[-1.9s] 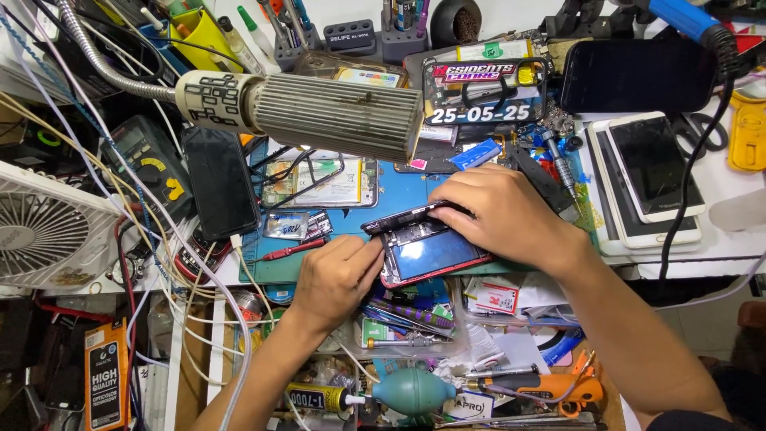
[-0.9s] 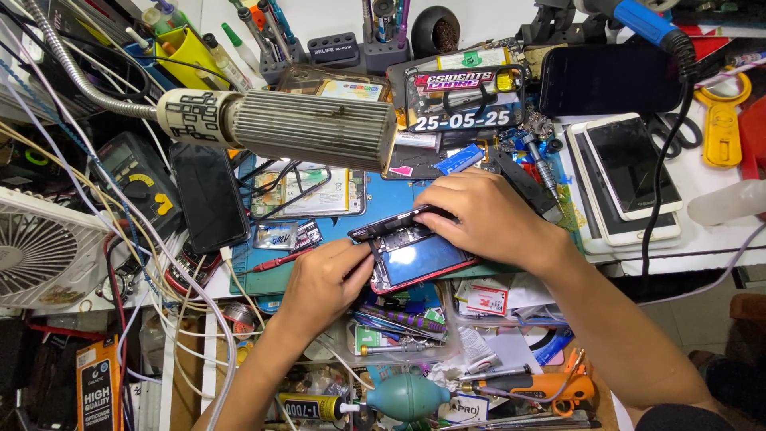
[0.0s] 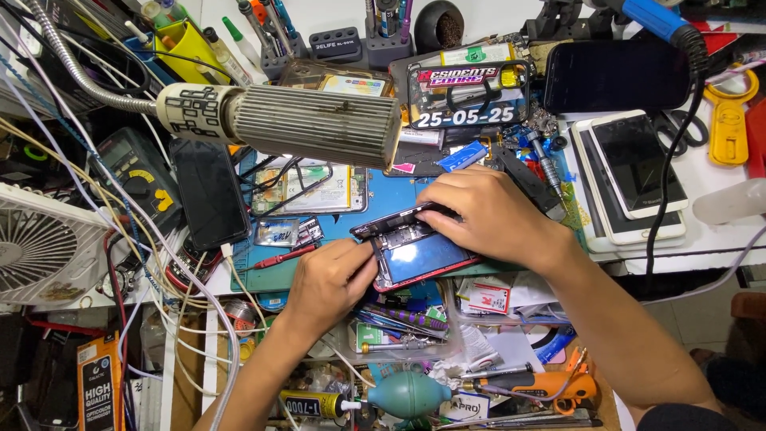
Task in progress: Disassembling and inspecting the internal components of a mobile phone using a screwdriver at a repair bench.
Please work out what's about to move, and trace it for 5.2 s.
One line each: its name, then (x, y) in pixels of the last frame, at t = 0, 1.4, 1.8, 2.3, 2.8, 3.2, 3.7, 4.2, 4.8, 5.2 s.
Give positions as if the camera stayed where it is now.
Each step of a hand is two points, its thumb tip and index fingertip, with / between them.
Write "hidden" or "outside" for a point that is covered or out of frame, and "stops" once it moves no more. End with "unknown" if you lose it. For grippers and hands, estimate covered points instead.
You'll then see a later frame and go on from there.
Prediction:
left hand: (377, 251)/(373, 258) (373, 256)/(372, 258) (373, 257)/(370, 260) (369, 258)/(375, 255) (375, 260)/(372, 261) (375, 262)/(374, 260) (359, 268)/(370, 251) (360, 231)/(372, 205) (376, 229)/(394, 211) (373, 223)/(398, 209)
right hand: (422, 211)/(420, 207) (418, 210)/(419, 202) (418, 210)/(419, 202) (419, 211)/(420, 202) (417, 212)/(418, 204) (418, 213)/(419, 205) (421, 212)/(418, 206) (424, 211)/(416, 204) (439, 207)/(424, 184) (453, 205)/(434, 186)

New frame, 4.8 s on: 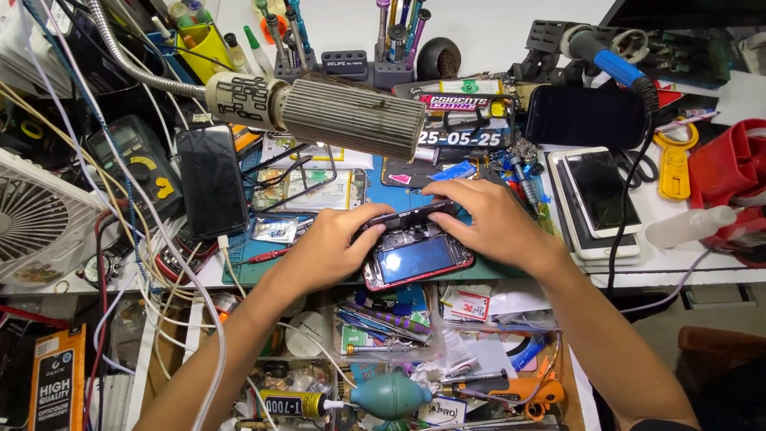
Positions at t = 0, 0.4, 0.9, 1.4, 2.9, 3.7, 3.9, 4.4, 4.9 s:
small metal connector bracket: hidden hidden hidden hidden hidden (434, 176) (434, 190) (447, 208) (420, 237)
left hand: (379, 229)/(395, 214) (376, 223)/(399, 213) (375, 224)/(392, 210) (376, 235)/(393, 220) (376, 257)/(393, 237) (373, 244)/(389, 230) (374, 237)/(390, 227) (372, 228)/(387, 218) (372, 226)/(382, 219)
right hand: (435, 214)/(423, 193) (447, 214)/(431, 195) (447, 208)/(433, 180) (502, 188)/(490, 189) (445, 213)/(444, 214) (441, 188)/(443, 188) (443, 192)/(435, 188) (458, 216)/(445, 204) (433, 247)/(421, 244)

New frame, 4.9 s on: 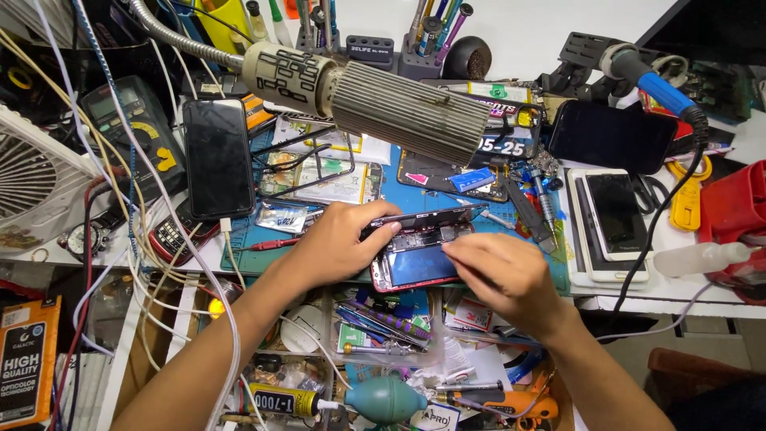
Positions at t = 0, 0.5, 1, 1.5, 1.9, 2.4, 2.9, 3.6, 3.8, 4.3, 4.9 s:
small metal connector bracket: (442, 244) (455, 281) (444, 271) (412, 246) (411, 243) (413, 242) (416, 241) (416, 238) (414, 239) (414, 238) hidden
right hand: (454, 256)/(442, 252) (462, 292)/(457, 293) (445, 281)/(441, 278) (419, 250)/(420, 254) (426, 247)/(420, 249) (429, 251)/(423, 248) (435, 255)/(423, 247) (436, 252)/(423, 245) (433, 257)/(420, 246) (428, 261)/(419, 245) (434, 249)/(420, 240)

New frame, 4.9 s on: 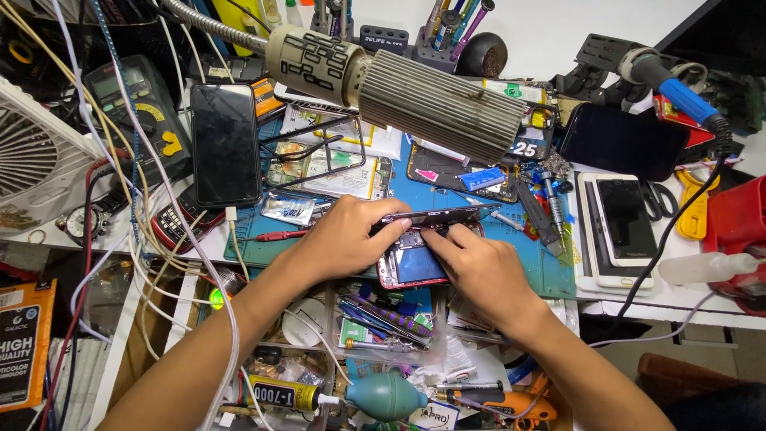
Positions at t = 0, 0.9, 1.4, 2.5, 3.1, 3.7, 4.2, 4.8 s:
opened red smartphone: (425, 251) (426, 252) (425, 252) (428, 251) (432, 250) (442, 253) (443, 257) (420, 232)
right hand: (442, 248)/(429, 239) (439, 249)/(427, 236) (437, 248)/(427, 239) (447, 242)/(439, 238) (462, 239)/(454, 236) (584, 214)/(576, 205) (542, 197)/(532, 195) (378, 288)/(395, 289)

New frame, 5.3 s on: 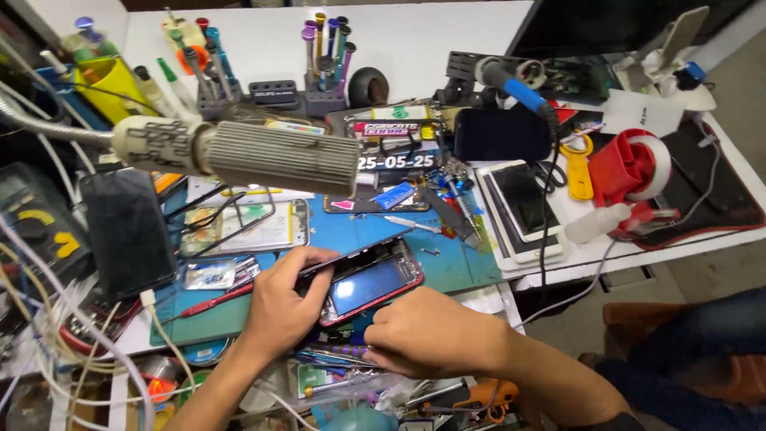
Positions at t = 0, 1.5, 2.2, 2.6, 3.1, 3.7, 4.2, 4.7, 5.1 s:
opened red smartphone: (367, 280) (361, 277) (352, 281) (357, 280) (358, 278) (357, 272) (353, 272) stops
gold-capped precision screwdriver: (335, 384) (335, 384) (335, 384) (335, 384) (335, 384) (312, 387) (337, 371) (374, 330) (376, 356)
slim silver craft knife: (410, 224) (378, 195) (375, 188) (375, 188) (375, 188) (375, 188) (375, 188) hidden hidden
left hand: (326, 272)/(334, 259) (321, 275)/(322, 269) (317, 287)/(319, 272) (312, 288)/(316, 271) (314, 274)/(318, 263) (315, 262)/(316, 256) stops
right hand: (368, 355)/(396, 350) (401, 194)/(400, 189) (419, 188)/(417, 189) (337, 381)/(355, 379) (367, 389)/(338, 388) (374, 393)/(340, 381) (369, 381)/(374, 378) (362, 318)/(372, 329) (381, 341)/(382, 324)

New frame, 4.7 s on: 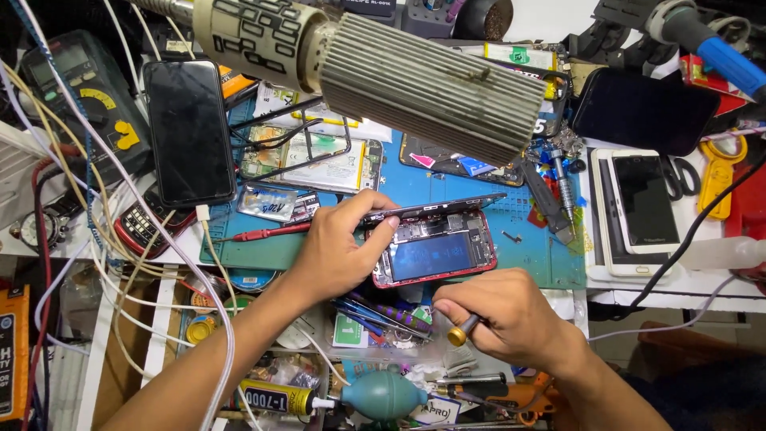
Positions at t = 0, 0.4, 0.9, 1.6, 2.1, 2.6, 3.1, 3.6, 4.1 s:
gold-capped precision screwdriver: (466, 328) (432, 341) (421, 364) (430, 289) (426, 292) (436, 279) stops
small clear plastic parts bag: (413, 295) (411, 295) (393, 319) (403, 320) stops
right hand: (441, 303)/(444, 314) (435, 322)/(439, 303) (438, 347)/(402, 315) (423, 265)/(423, 235) (411, 266)/(422, 231) (424, 260)/(423, 233) stops

